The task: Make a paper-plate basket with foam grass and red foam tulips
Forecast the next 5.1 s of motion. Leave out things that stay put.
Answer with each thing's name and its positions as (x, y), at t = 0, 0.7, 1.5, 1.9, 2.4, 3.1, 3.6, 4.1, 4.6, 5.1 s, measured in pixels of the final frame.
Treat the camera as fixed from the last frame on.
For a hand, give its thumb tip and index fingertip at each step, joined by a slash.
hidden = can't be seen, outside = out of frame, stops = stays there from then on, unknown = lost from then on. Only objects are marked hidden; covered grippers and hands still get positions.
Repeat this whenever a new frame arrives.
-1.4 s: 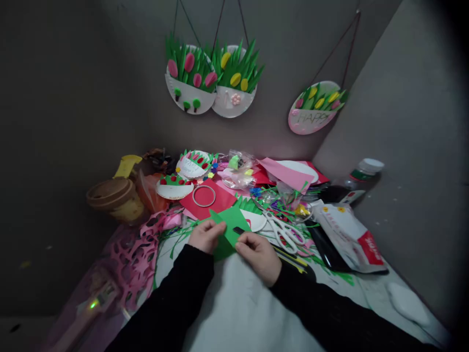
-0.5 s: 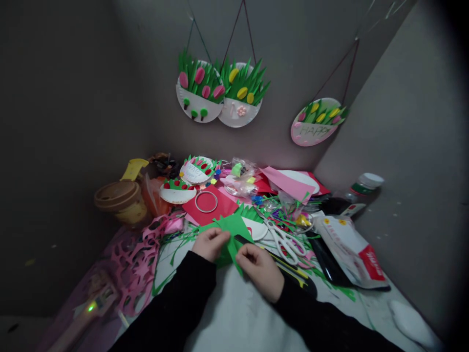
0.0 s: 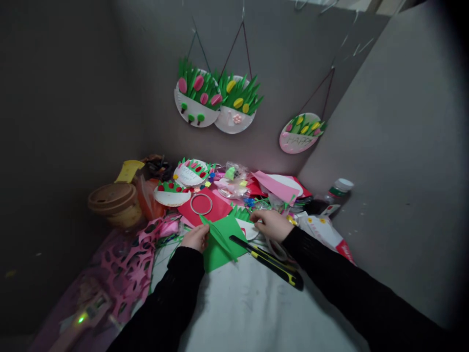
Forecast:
green foam grass blade: (224, 246) (216, 241) (227, 238) (255, 219) (244, 240) (272, 204) (266, 204) (263, 208) stops
paper-plate basket with green grass: (244, 225) (252, 206) (228, 253) (228, 253) (227, 251) (232, 213) (237, 217) stops
right hand: (257, 225)/(249, 223) (250, 203)/(251, 209) (233, 243)/(233, 242) (255, 220)/(258, 224) (245, 237)/(248, 240) (273, 206)/(273, 210) (264, 210)/(269, 217) (271, 204)/(277, 213) (261, 210)/(267, 217) (265, 207)/(270, 216)

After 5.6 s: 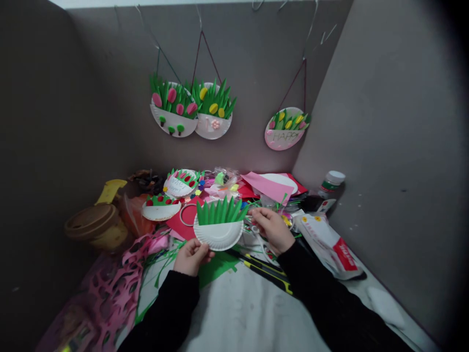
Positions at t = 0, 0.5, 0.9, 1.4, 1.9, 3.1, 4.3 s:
green foam grass blade: (241, 214) (244, 214) (240, 229) hidden hidden hidden (220, 247)
paper-plate basket with green grass: (219, 225) (222, 227) (223, 258) (210, 286) stops
thin white tape roll: (190, 214) (190, 214) (191, 220) (214, 224) (232, 242) (228, 245) (189, 226)
left hand: (211, 244)/(204, 249) (211, 248)/(210, 249) (189, 225)/(192, 227) (209, 235)/(208, 240) (222, 254)/(223, 256) (230, 259)/(235, 264) (218, 270)/(215, 259)
right hand: (252, 210)/(252, 217) (242, 227)/(251, 233) (244, 242)/(252, 243) (235, 238)/(232, 238) (246, 231)/(237, 226) (237, 242)/(231, 242) (237, 247)/(221, 233)

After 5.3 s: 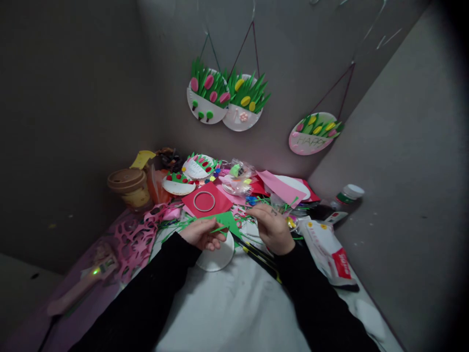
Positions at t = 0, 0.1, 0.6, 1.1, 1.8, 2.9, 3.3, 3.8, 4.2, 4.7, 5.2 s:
green foam grass blade: (219, 230) (220, 230) (213, 216) (208, 215) (210, 219) (210, 216) (211, 216) (215, 217) (216, 217) (213, 215) (235, 231)
left hand: (220, 221)/(224, 230) (219, 221)/(224, 226) (225, 220)/(223, 226) (222, 219)/(222, 228) (228, 225)/(228, 231) (221, 218)/(218, 227) (223, 220)/(220, 228) (226, 226)/(225, 233) (225, 227)/(225, 235) (223, 220)/(219, 230) (233, 237)/(234, 250)
right hand: (260, 220)/(244, 213) (260, 220)/(244, 214) (238, 232)/(229, 228) (233, 222)/(233, 225) (232, 222)/(235, 224) (235, 220)/(233, 221) (237, 222)/(232, 228) (233, 227)/(227, 227) (233, 227)/(227, 228) (266, 209)/(259, 202) (234, 228)/(230, 228)

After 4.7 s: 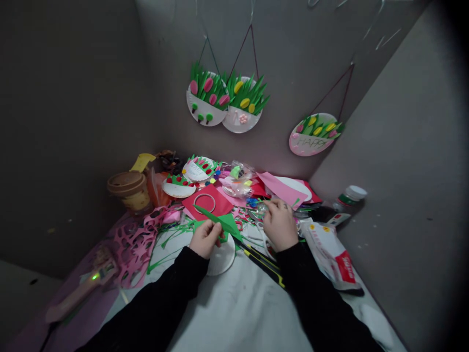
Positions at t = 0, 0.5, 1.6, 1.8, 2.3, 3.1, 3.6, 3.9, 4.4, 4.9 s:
green foam grass blade: (213, 218) (235, 234) (249, 219) (249, 217) (243, 220) (244, 216) (236, 221) stops
paper-plate basket with green grass: (218, 251) (218, 251) (218, 251) (218, 251) (215, 249) (219, 238) (219, 235) stops
left hand: (224, 223)/(220, 233) (234, 241)/(235, 254) (235, 242)/(234, 232) (222, 235)/(216, 227) (211, 259)/(208, 242) (212, 240)/(215, 243) (213, 238)/(215, 241) stops
right hand: (267, 211)/(260, 204) (235, 231)/(231, 231) (250, 218)/(252, 216) (251, 214)/(254, 217) (244, 216)/(249, 221) (248, 214)/(253, 209) (238, 226)/(241, 213) (241, 221)/(245, 211) stops

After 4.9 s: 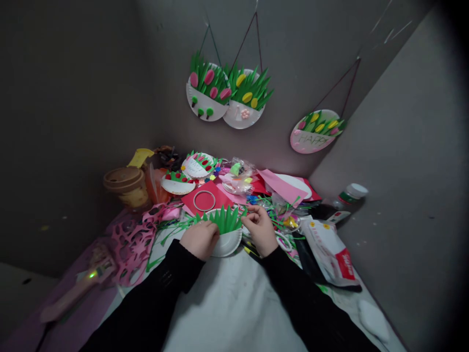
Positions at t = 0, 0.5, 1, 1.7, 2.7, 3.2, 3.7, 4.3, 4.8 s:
green foam grass blade: (240, 218) (239, 217) (239, 209) (231, 201) (245, 201) hidden hidden hidden hidden
paper-plate basket with green grass: (222, 232) (222, 232) (222, 225) (219, 221) (223, 205) (230, 214) (233, 223) (231, 224) (225, 216)
left hand: (216, 235)/(217, 239) (216, 235)/(217, 238) (215, 228)/(215, 230) (214, 225)/(213, 229) (209, 214)/(206, 220) (210, 217)/(211, 220) (214, 219)/(216, 223) (213, 220)/(216, 222) (206, 212)/(204, 218)
right hand: (242, 218)/(248, 210) (239, 220)/(244, 210) (232, 231)/(237, 216) (231, 232)/(236, 218) unknown

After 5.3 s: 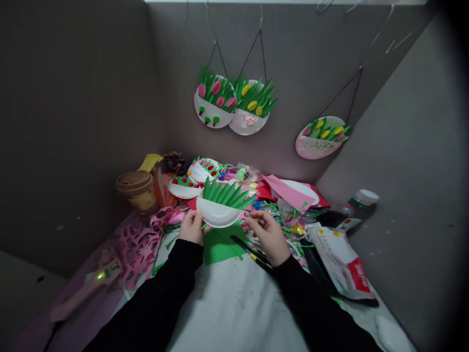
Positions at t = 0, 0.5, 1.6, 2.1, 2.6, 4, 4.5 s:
green foam grass blade: (248, 202) (254, 211) hidden hidden hidden hidden hidden
paper-plate basket with green grass: (221, 205) (230, 219) (202, 192) (206, 195) (188, 185) (213, 204) (213, 203)
green foam sheet: (224, 243) (224, 243) (224, 243) (226, 239) (256, 191) (246, 202) (246, 202)
red foam sheet: (194, 204) (194, 204) (194, 204) (194, 204) (194, 204) (274, 192) (238, 229)
black and yellow utility knife: (259, 257) (259, 257) (265, 257) (276, 259) (286, 261) (286, 261) hidden
left hand: (206, 211)/(203, 215) (212, 214)/(209, 216) (195, 209)/(191, 213) (200, 213)/(196, 215) (188, 204)/(184, 208) (201, 212)/(198, 214) (221, 223)/(218, 215)
right hand: (248, 219)/(248, 217) (249, 218)/(254, 225) (257, 247)/(255, 237) (243, 238)/(245, 225) (280, 199)/(279, 202) (304, 208)/(298, 201) (264, 238)/(258, 231)

